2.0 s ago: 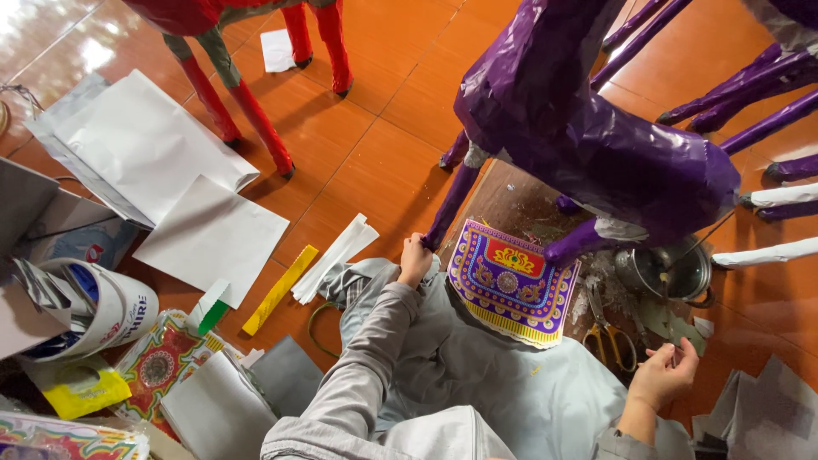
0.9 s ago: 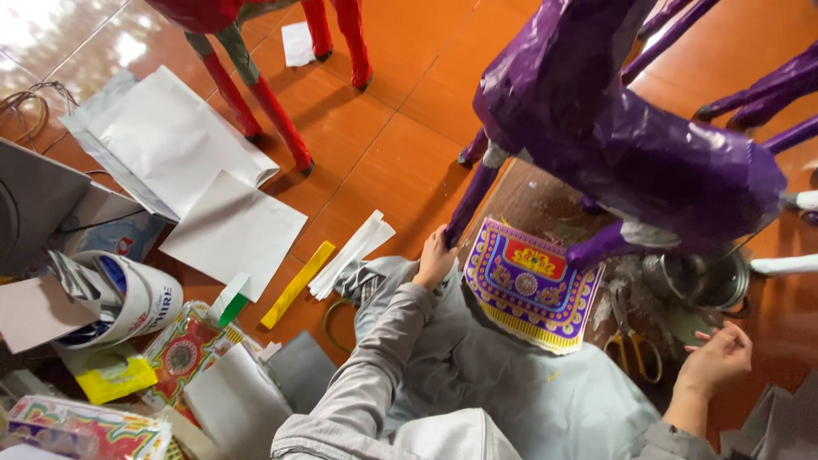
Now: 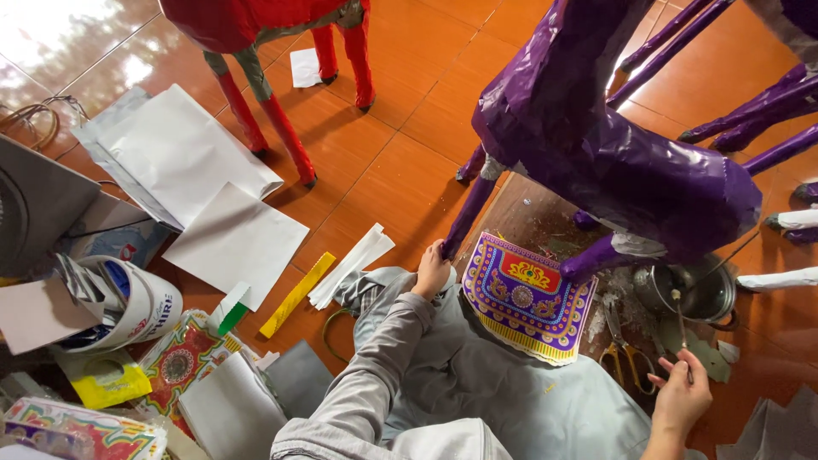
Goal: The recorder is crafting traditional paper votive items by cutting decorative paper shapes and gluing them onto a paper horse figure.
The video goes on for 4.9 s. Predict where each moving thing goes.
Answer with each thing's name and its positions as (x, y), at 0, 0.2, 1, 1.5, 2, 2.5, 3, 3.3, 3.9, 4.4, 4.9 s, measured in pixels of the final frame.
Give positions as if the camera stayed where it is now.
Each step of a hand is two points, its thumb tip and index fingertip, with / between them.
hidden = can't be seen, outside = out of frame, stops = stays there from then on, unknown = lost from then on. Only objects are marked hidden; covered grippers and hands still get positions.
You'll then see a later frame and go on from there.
wooden glue applicator stick: (681, 327) (688, 319) (677, 301) (670, 322) (665, 322) (670, 324) (664, 323) (665, 327) (667, 328) (668, 323) (656, 321)
right hand: (684, 360)/(682, 348) (695, 350)/(690, 338) (692, 332)/(687, 320) (678, 356)/(671, 350) (663, 360)/(666, 352) (663, 362)/(670, 356) (660, 357)/(660, 351) (660, 359)/(661, 353) (660, 366)/(663, 359) (656, 362)/(658, 356) (647, 357)/(646, 352)

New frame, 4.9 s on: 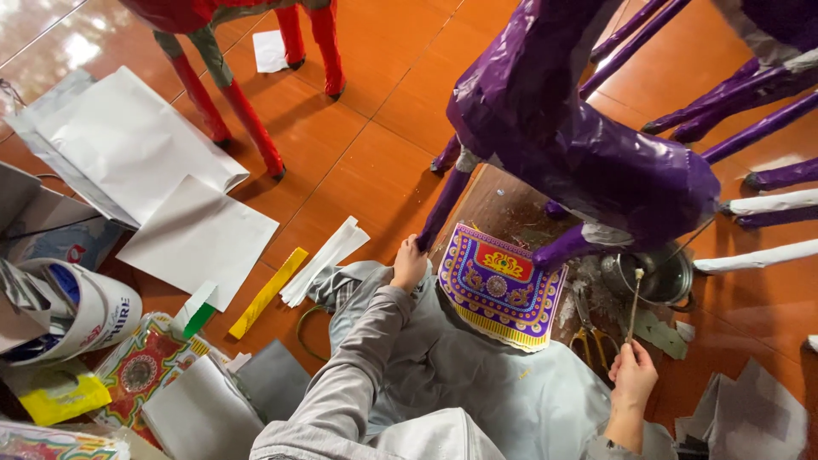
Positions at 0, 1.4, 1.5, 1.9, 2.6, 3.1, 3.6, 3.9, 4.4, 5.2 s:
left hand: (428, 246)/(418, 234) (421, 252)/(421, 247) (420, 253)/(420, 249) (420, 254)/(419, 251) (421, 253)/(420, 252) (421, 249)/(420, 247) (422, 254)/(421, 257) stops

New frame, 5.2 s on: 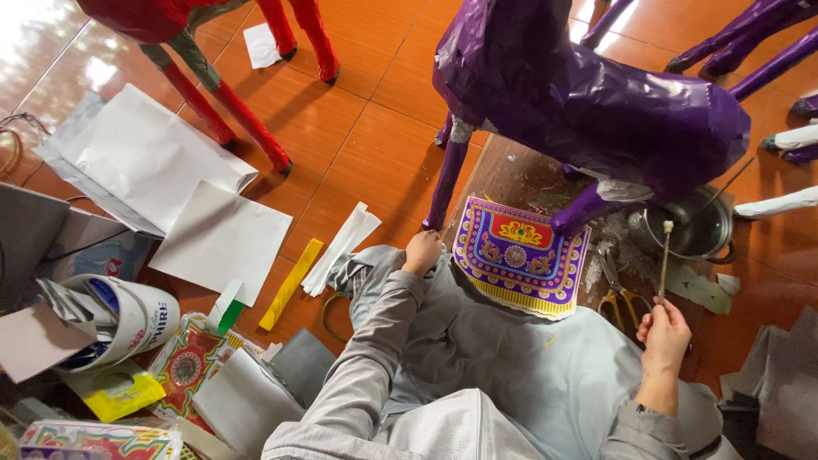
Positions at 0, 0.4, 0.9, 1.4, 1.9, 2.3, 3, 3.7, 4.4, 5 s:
wooden glue applicator stick: (665, 261) (660, 262) (639, 257) (686, 307) (590, 294) (543, 297) (541, 312) (551, 331) stops
left hand: (439, 238)/(440, 240) (436, 240)/(436, 242) (430, 250)/(430, 252) (443, 256)/(442, 254) (472, 307)/(470, 306) (490, 293)/(493, 284) (485, 313)/(492, 270) (483, 313)/(489, 271) stops
right hand: (657, 304)/(652, 296) (659, 303)/(661, 293) (648, 288)/(647, 277) (654, 349)/(650, 341) (605, 331)/(601, 325) (556, 335)/(557, 321) (554, 348)/(549, 334) (557, 369)/(553, 352) (554, 368)/(551, 350) (545, 354)/(544, 353)

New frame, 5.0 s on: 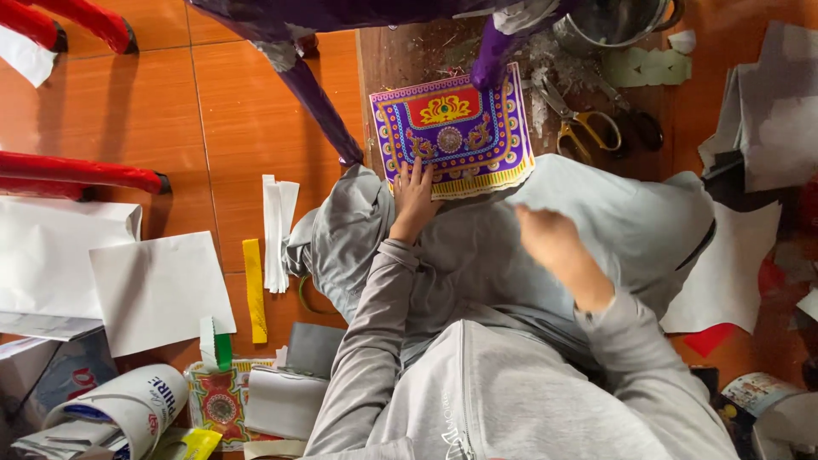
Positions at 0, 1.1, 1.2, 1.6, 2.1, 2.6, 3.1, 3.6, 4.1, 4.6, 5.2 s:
wooden glue applicator stick: (510, 204) (468, 133) (481, 152) (611, 81) (577, 71) stops
left hand: (442, 203)/(430, 163) (425, 198)/(426, 167) (425, 208)/(429, 188) (445, 258)/(443, 243) (401, 257)/(397, 248) (287, 214)/(280, 210) (286, 201)/(276, 200) (277, 204)/(273, 203) (274, 205)/(271, 203) (273, 204)/(274, 205) (277, 203)/(275, 210)
right hand: (520, 213)/(519, 212) (497, 167)/(489, 154) (513, 177)/(507, 166) (619, 113)/(621, 91) (529, 101)/(521, 105) (419, 286)/(436, 300) (415, 290)/(434, 303) (410, 292)/(428, 304) (406, 289)/(423, 302) stops

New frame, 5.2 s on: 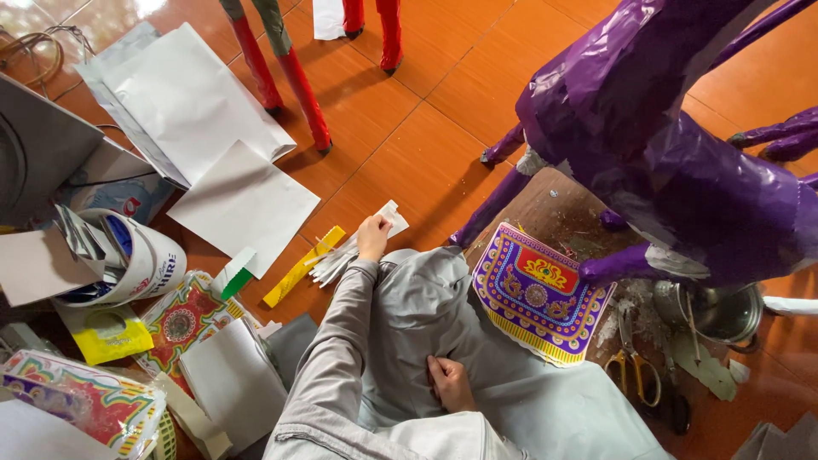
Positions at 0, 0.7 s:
left hand: (393, 221)/(386, 223) (371, 209)/(373, 207)

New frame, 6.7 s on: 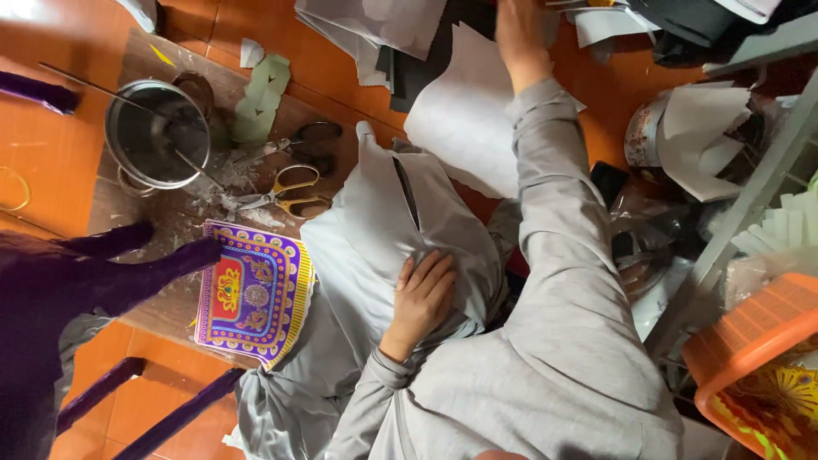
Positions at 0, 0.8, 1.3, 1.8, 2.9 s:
gold and white paper cutouts: hidden (507, 53) (490, 58) (500, 71) (338, 150)
left hand: (449, 284)/(454, 272) (443, 282)/(447, 271) (436, 286)/(440, 275) (446, 302)/(446, 292) (378, 298)/(379, 275)

